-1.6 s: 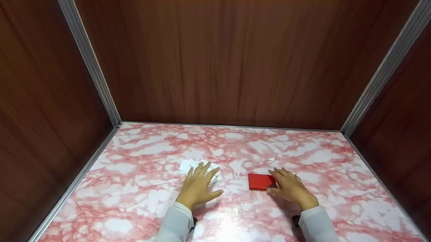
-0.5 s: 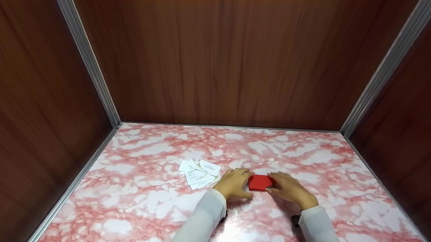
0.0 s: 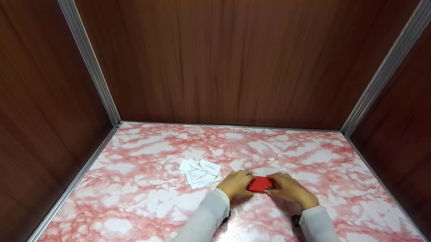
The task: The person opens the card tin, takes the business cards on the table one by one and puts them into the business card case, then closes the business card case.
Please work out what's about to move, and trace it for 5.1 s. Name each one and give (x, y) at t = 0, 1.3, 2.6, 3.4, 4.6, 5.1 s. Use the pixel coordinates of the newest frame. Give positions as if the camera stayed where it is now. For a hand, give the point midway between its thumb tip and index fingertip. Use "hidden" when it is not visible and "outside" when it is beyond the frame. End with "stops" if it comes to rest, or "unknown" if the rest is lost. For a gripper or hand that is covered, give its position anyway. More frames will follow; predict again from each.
left hand: (257, 184) (257, 185) (258, 174) (255, 166) (254, 181) (254, 181)

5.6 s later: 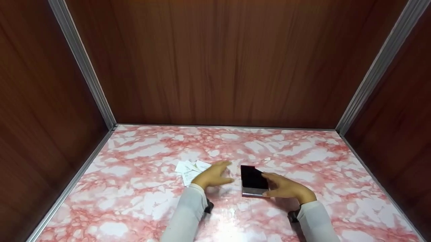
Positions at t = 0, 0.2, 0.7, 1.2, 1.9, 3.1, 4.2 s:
white business card: (203, 165) (203, 165) (203, 165) (203, 165) (209, 169) (209, 170) (234, 163)
left hand: (236, 169) (222, 163) (209, 163) (210, 165) (211, 166) (207, 162) (231, 157)

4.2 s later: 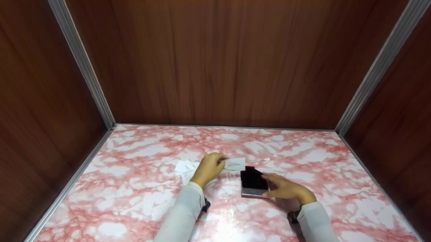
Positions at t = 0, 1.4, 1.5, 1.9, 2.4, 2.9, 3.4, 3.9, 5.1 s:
white business card: (234, 164) (254, 178) (254, 180) (256, 184) stops
left hand: (230, 158) (251, 169) (251, 171) (252, 176) (252, 180) (251, 183) (251, 182) (245, 178) (201, 170)

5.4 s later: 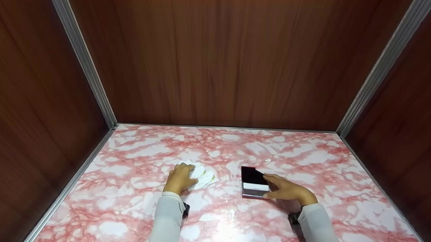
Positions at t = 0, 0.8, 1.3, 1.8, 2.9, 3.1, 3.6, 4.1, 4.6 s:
white business card: (198, 172) (196, 171) (197, 171) (199, 169) (219, 165) (226, 165) (244, 170) (254, 174) (256, 180)
left hand: (200, 172) (199, 171) (198, 168) (199, 164) (219, 159) (226, 160) (241, 162) (251, 166) (255, 171)

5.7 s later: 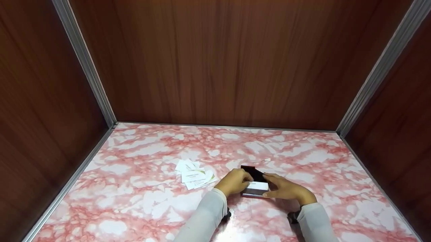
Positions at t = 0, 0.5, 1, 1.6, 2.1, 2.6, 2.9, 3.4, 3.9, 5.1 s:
white business card: (194, 175) (194, 175) (194, 175) (194, 175) (194, 175) (194, 175) (194, 175) (197, 175) (199, 174) (203, 160)
left hand: (255, 179) (254, 181) (253, 182) (243, 177) (215, 164) (200, 169) (199, 172) (198, 174) (200, 174) (203, 155)

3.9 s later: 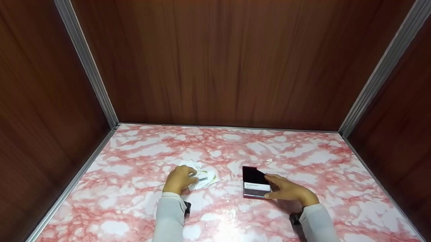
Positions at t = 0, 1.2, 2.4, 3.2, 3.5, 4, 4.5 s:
white business card: (200, 175) (204, 161) (252, 176) (259, 183) (259, 183) (260, 184) (261, 186)
left hand: (201, 174) (205, 156) (252, 167) (260, 173) (259, 174) (258, 177) (258, 181)

